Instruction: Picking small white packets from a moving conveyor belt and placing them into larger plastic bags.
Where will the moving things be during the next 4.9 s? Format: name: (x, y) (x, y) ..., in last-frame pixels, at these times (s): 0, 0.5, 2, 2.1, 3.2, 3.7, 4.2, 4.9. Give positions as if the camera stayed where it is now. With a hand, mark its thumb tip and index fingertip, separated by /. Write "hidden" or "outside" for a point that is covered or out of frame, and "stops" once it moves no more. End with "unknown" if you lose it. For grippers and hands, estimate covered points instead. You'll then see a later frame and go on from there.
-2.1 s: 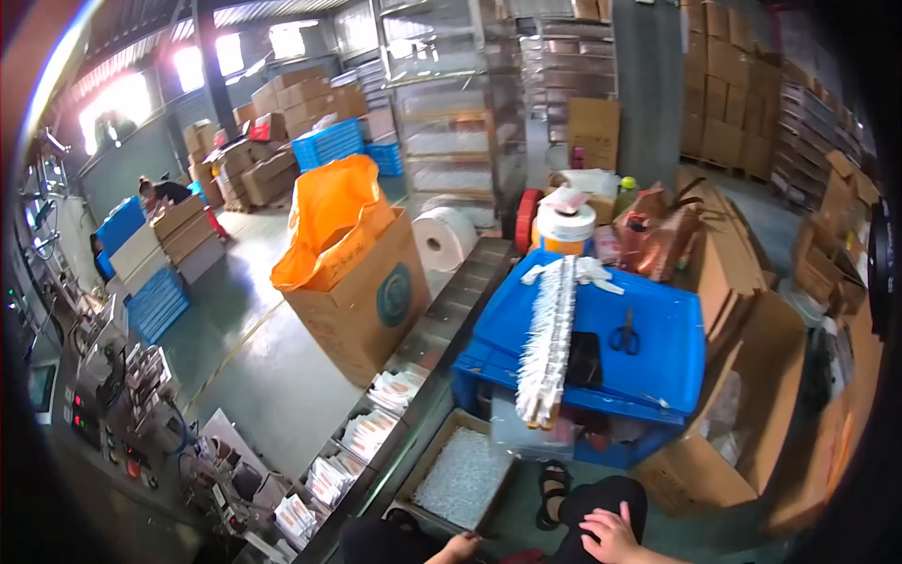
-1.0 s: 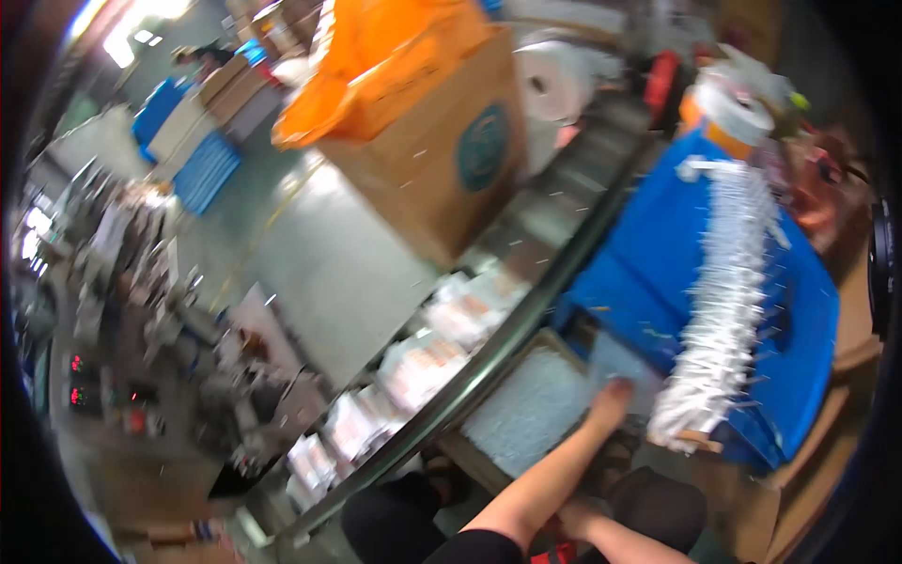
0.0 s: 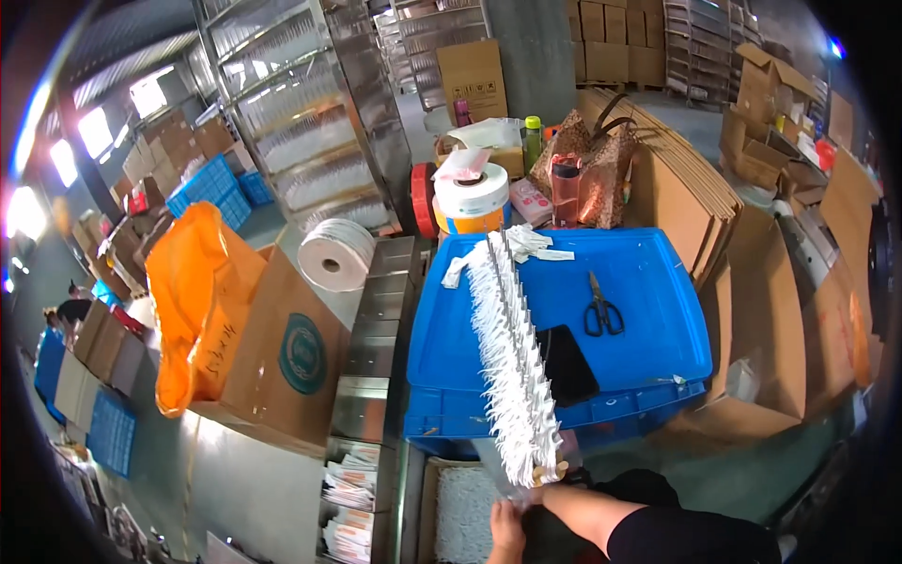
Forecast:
clear plastic zip bag: (505, 475) outside outside outside outside outside outside outside
left hand: (512, 504)/(513, 502) outside outside outside outside outside outside outside
right hand: (510, 500)/(510, 488) (490, 553)/(481, 540) outside outside outside outside outside outside/(472, 545)

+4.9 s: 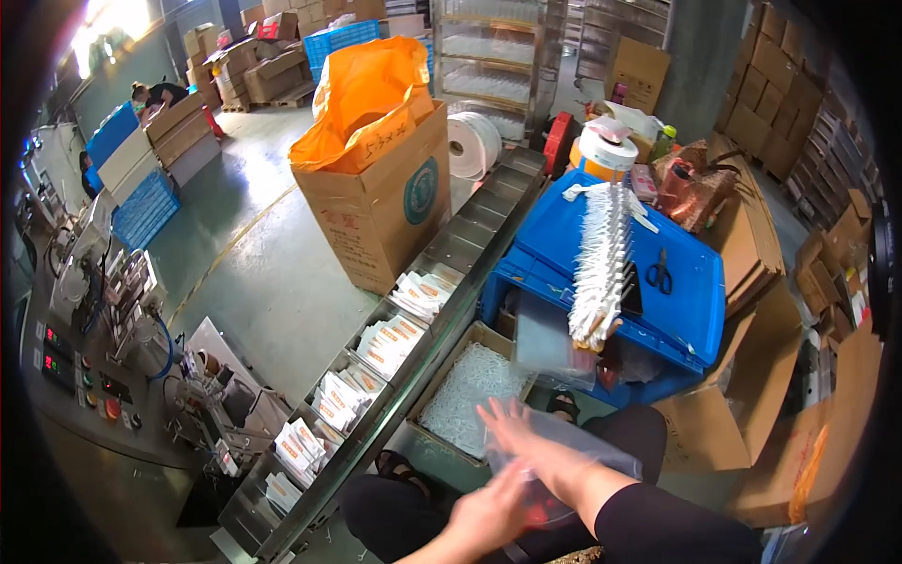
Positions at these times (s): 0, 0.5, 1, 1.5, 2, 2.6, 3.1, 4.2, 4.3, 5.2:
clear plastic zip bag: (561, 458) (495, 423) (483, 402) (500, 396) (484, 385) (484, 388) (487, 387) (479, 383) (479, 383) (474, 378)
bunch of white packets with orange labels: (421, 295) (421, 295) (421, 295) (421, 295) (421, 295) (421, 295) (421, 295) (418, 299) (417, 299) (437, 259)
single white packet with orange label: hidden hidden hidden hidden (437, 269) (416, 288) (445, 245) hidden hidden hidden
left hand: (518, 500)/(523, 469) (461, 460)/(463, 423) (435, 433)/(430, 401) (466, 439)/(454, 402) (472, 425)/(455, 395) (471, 424)/(459, 396) (472, 424)/(460, 396) (470, 420)/(454, 391) (469, 420)/(454, 390) (455, 390)/(433, 365)
right hand: (489, 443)/(479, 407) (482, 419)/(469, 404) (475, 404)/(472, 381) (488, 404)/(479, 389) (436, 273)/(438, 273) (417, 283)/(420, 283) (450, 230)/(452, 230) (417, 311)/(437, 275) (417, 314)/(435, 277) (446, 260)/(454, 241)

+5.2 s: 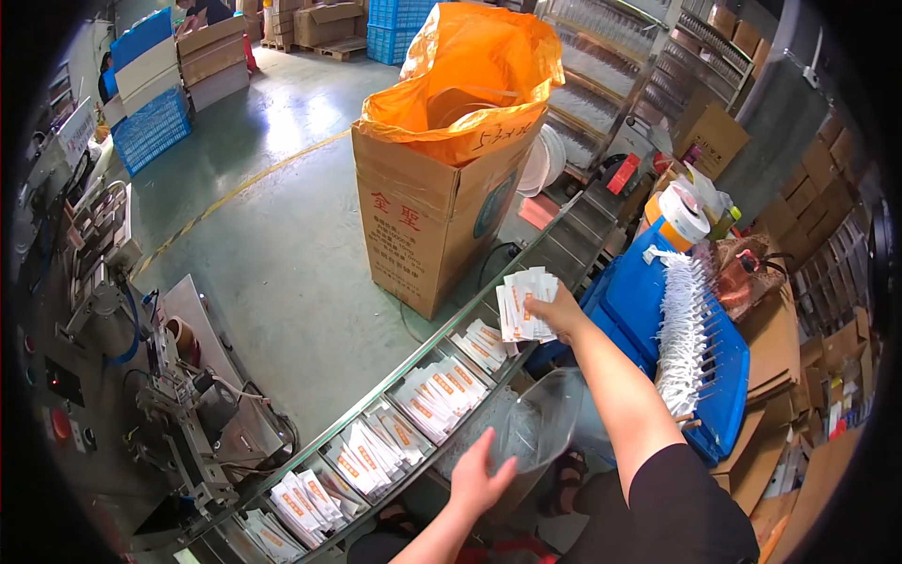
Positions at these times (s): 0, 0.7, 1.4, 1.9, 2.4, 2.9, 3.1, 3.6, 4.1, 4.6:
clear plastic zip bag: (524, 426) (524, 426) (524, 426) (524, 426) (524, 426) (524, 426) (524, 426) (493, 431) (497, 443) (541, 465)
bunch of white packets with orange labels: (526, 306) (636, 522) (661, 547) (645, 546) (651, 541) (643, 545) (643, 546) (664, 489) (546, 472) (519, 438)
left hand: (512, 462)/(489, 428) (609, 530)/(589, 488) (641, 553)/(631, 522) (612, 531)/(617, 522) (637, 549)/(626, 516) (614, 539)/(626, 519) (623, 541)/(627, 515) (441, 476)/(420, 461) (501, 506)/(487, 471) (551, 531)/(541, 492)
right hand: (525, 304)/(532, 279) (610, 548)/(635, 483) outside/(667, 532) outside/(653, 534) outside/(654, 522) outside/(644, 522) (601, 563)/(633, 527) (644, 510)/(648, 450) (537, 492)/(547, 418) (518, 443)/(543, 417)

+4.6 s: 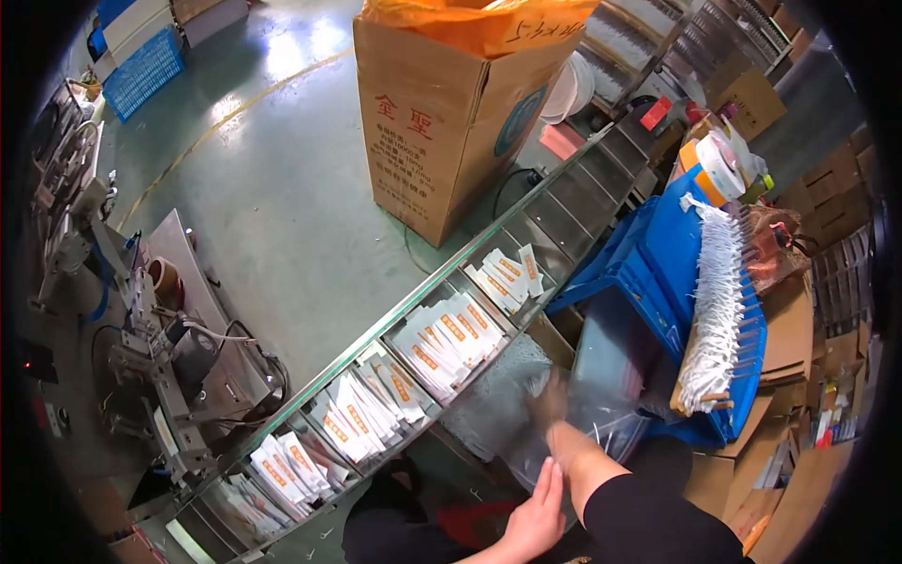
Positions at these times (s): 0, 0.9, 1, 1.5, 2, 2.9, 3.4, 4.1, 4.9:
clear plastic zip bag: (557, 427) (550, 419) (543, 419) (518, 422) (516, 424) (531, 410) (531, 418) (532, 421) (516, 428)
bunch of white packets with orange labels: (451, 338) (451, 338) (451, 338) (439, 345) (434, 344) (513, 324) hidden hidden hidden
left hand: (563, 510)/(559, 466) (546, 473)/(536, 433) (542, 472)/(530, 433) (541, 468)/(529, 427) (535, 463)/(521, 422) (508, 448)/(476, 414) (535, 471)/(509, 427) (549, 480)/(535, 434) (540, 470)/(525, 424)
right hand: (530, 395)/(559, 368) (556, 446)/(556, 442) (547, 406)/(538, 396) (426, 343)/(471, 282) (419, 363)/(454, 304) (517, 328)/(521, 273) (507, 423)/(513, 399) (497, 423)/(499, 400) (456, 351)/(464, 337)

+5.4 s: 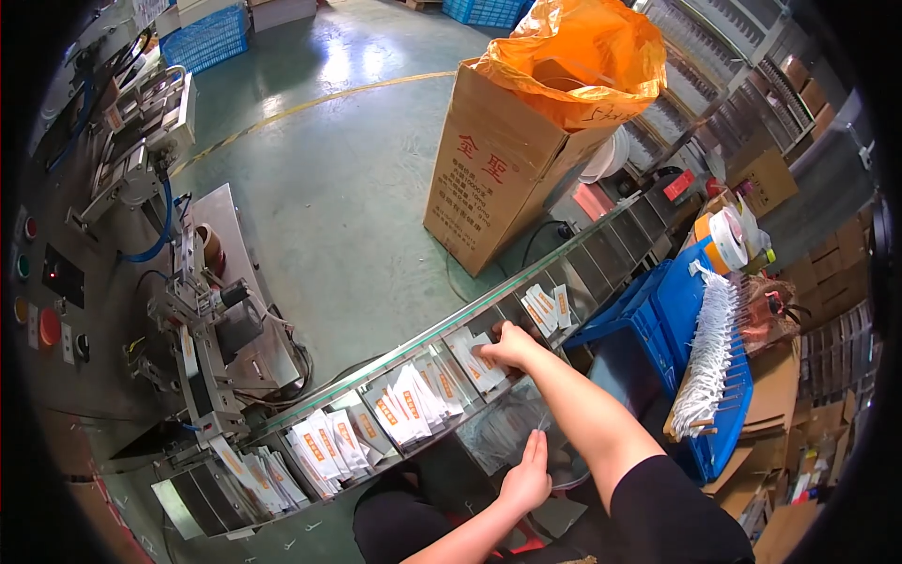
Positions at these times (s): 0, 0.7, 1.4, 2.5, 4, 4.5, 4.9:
clear plastic zip bag: (521, 437) (522, 440) (533, 427) (547, 435) (574, 413) (554, 435) (531, 445)
bunch of white packets with orange labels: (413, 400) (413, 400) (413, 400) (413, 400) (409, 395) (395, 403) (502, 378)
left hand: (546, 475)/(541, 434) (548, 472)/(539, 432) (552, 489)/(549, 445) (568, 504)/(563, 507) (551, 441)/(540, 451) (539, 443)/(537, 424) (536, 455)/(515, 419)
right hand: (478, 342)/(499, 345) (460, 374)/(464, 351) (524, 425)/(526, 410) (466, 423)/(461, 407) (396, 409)/(427, 366) (387, 410)/(401, 374) (507, 377)/(503, 349)

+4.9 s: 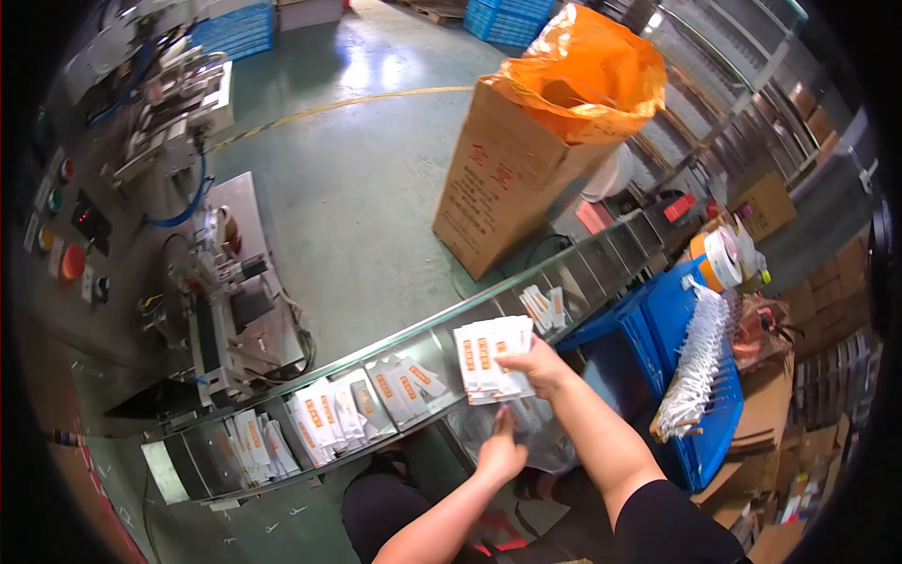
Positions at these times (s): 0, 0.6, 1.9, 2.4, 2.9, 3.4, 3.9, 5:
clear plastic zip bag: (519, 434) (530, 417) (537, 423) (546, 427) (534, 425) (534, 426) (528, 427) (531, 413)
small bunch of white packets: (407, 388) (407, 388) (407, 390) (386, 388) (343, 413) (340, 415) (372, 406) hidden
left hand: (522, 445)/(504, 409) (543, 466)/(531, 422) (503, 442)/(510, 430) (517, 440)/(520, 422) (520, 450)/(512, 422) (519, 455)/(513, 423) (513, 450)/(513, 433) (528, 475)/(519, 431)
right hand: (498, 360)/(496, 335) (487, 435)/(497, 414) (390, 377)/(399, 380) (373, 385)/(377, 367) (311, 430)/(354, 379) (318, 422)/(347, 385) (379, 404)/(385, 364) (490, 429)/(515, 394)

